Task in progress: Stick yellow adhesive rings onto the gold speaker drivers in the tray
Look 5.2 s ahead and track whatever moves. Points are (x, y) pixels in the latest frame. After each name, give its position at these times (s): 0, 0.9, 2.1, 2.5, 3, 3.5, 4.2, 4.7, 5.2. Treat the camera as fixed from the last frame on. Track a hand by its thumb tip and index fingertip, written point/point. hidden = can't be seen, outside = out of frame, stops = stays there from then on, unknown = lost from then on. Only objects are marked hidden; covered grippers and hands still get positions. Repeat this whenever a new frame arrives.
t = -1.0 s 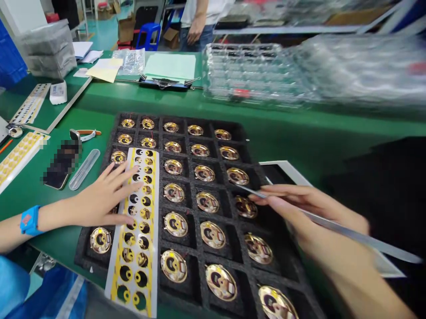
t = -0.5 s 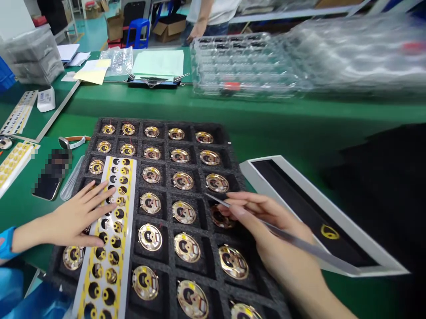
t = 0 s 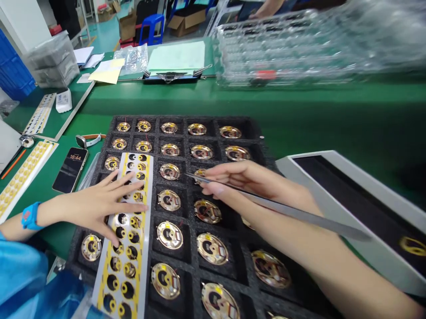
metal tweezers: (278, 207) (248, 193) (220, 172) (232, 169) (222, 182) (242, 224) (233, 234) (258, 224) (188, 212)
sheet of yellow adhesive rings: (126, 232) (135, 224) (136, 230) (137, 206) (137, 203) (140, 201) (141, 200) stops
left hand: (118, 249)/(147, 210) (138, 220)/(156, 206) (135, 173)/(137, 155) (142, 142)/(142, 134) (134, 220)/(142, 202) (136, 239)/(156, 214) (157, 235)/(167, 215) (157, 234)/(169, 214) (140, 224)/(149, 183)
right hand: (206, 184)/(205, 178) (196, 177)/(197, 178) (183, 164)/(190, 164) (192, 158)/(196, 155) (176, 175)/(172, 180) (196, 214)/(187, 209) (195, 220)/(184, 218) (221, 207)/(210, 204) (161, 213)/(150, 207)

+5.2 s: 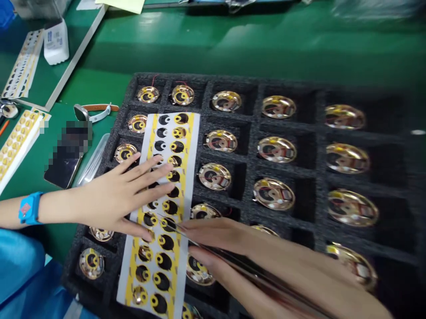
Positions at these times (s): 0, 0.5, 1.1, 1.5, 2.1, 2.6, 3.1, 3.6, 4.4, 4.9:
metal tweezers: (256, 273) (254, 258) (266, 258) (290, 277) outside (410, 274) (412, 270) (407, 271) outside hidden
yellow adhesive ring: (150, 220) (150, 220) (150, 220) (153, 233) (211, 218) (212, 217) (213, 217) (213, 217) (208, 216) (208, 216)
left hand: (152, 243)/(172, 186) (153, 242)/(176, 193) (151, 240)/(176, 193) (152, 242)/(175, 192) (180, 252)/(182, 229) (183, 242)/(180, 235) (177, 243)/(191, 236) (178, 253)/(196, 233) (180, 269)/(194, 232) (182, 273)/(198, 229)
right hand: (192, 245)/(179, 241) (195, 234)/(181, 233) (192, 227)/(181, 235) (210, 243)/(204, 253) (281, 227)/(297, 233) (274, 230)/(288, 239) (269, 228)/(283, 234) (267, 229)/(280, 233) (288, 252)/(277, 241) (338, 227)/(346, 237)

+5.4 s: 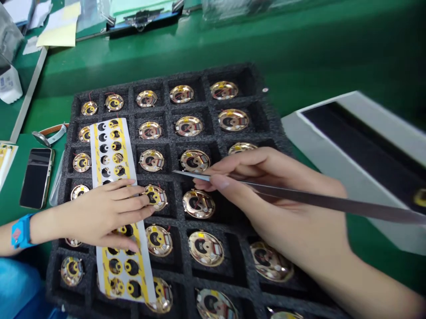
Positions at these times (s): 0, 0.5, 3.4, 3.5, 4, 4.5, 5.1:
metal tweezers: (300, 196) (211, 188) (241, 171) (238, 145) (223, 139) (217, 132) (219, 128)
yellow adhesive ring: hidden hidden (157, 182) (154, 165) stops
left hand: (143, 256)/(154, 214) (131, 171)/(142, 168) (149, 207)/(148, 164) (147, 205)/(143, 172) (147, 196)/(141, 174) (149, 195)/(141, 181) (149, 195)/(144, 181)
right hand: (205, 174)/(212, 177) (168, 175)/(162, 175) (196, 158)/(202, 160) (189, 148)/(198, 146) (179, 148)/(186, 142) (173, 150)/(184, 147) (169, 150)/(182, 148)

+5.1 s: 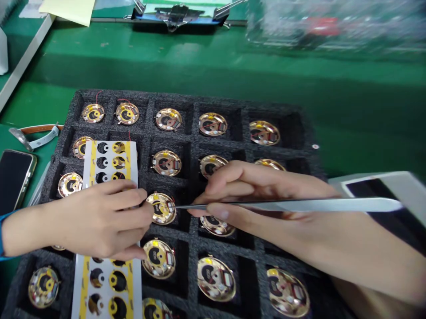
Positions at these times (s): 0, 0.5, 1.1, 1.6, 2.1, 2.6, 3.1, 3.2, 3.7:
metal tweezers: (288, 206) (294, 206) (292, 209) (329, 270) (340, 236) outside hidden hidden (229, 201)
left hand: (152, 260)/(144, 224) (154, 262)/(152, 224) (152, 261)/(151, 227) (151, 264)/(161, 222) (141, 260)/(155, 217) (142, 261)/(158, 220) (143, 257)/(159, 221) (140, 258)/(157, 219) (138, 195)/(146, 164)
right hand: (193, 204)/(210, 204) (194, 204)/(212, 202) (194, 206)/(210, 203) (204, 217)/(198, 219) (230, 181)/(234, 186) unknown

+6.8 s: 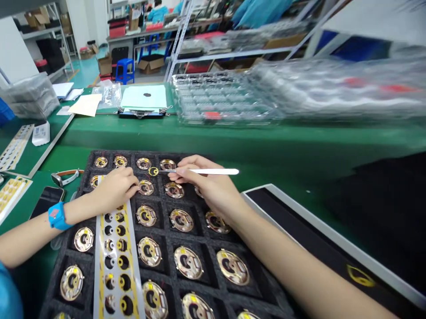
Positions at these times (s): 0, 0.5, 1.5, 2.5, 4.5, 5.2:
metal tweezers: (200, 171) (252, 219) (218, 253) hidden (221, 261) (245, 244)
gold speaker driver: (145, 187) (146, 213) (150, 243) (149, 243) (140, 241) (149, 186)
yellow adhesive ring: (154, 171) (164, 197) (152, 246) (149, 244) (140, 241) (149, 186)
left hand: (139, 190)/(137, 190) (141, 199)/(142, 202) (147, 265)/(163, 233) (148, 251)/(162, 236) (138, 252)/(154, 236) (144, 180)/(153, 174)
right hand: (173, 169)/(180, 169) (206, 204)/(206, 202) (181, 251)/(178, 244) unknown

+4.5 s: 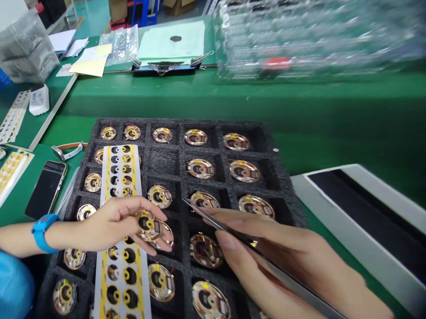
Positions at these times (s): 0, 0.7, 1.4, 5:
metal tweezers: (263, 263) (312, 247) (331, 260) hidden
gold speaker driver: (148, 225) (163, 162) (159, 163) (159, 163)
gold speaker driver: (162, 135) (162, 135) (163, 140) (162, 210)
yellow adhesive ring: (147, 225) (163, 162) (159, 163) (159, 163)
left hand: (144, 237)/(166, 222) (156, 154)/(169, 146) (161, 142)/(164, 143) (160, 225)/(185, 198)
right hand: (220, 232)/(222, 227) (233, 200)/(239, 207) (234, 204)/(232, 203) unknown

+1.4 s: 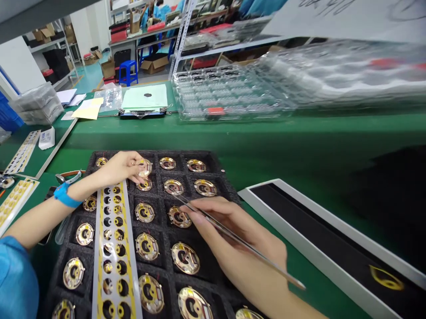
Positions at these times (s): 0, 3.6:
gold speaker driver: (144, 167) (143, 219)
left hand: (144, 169)/(147, 170) (145, 234)/(162, 211)

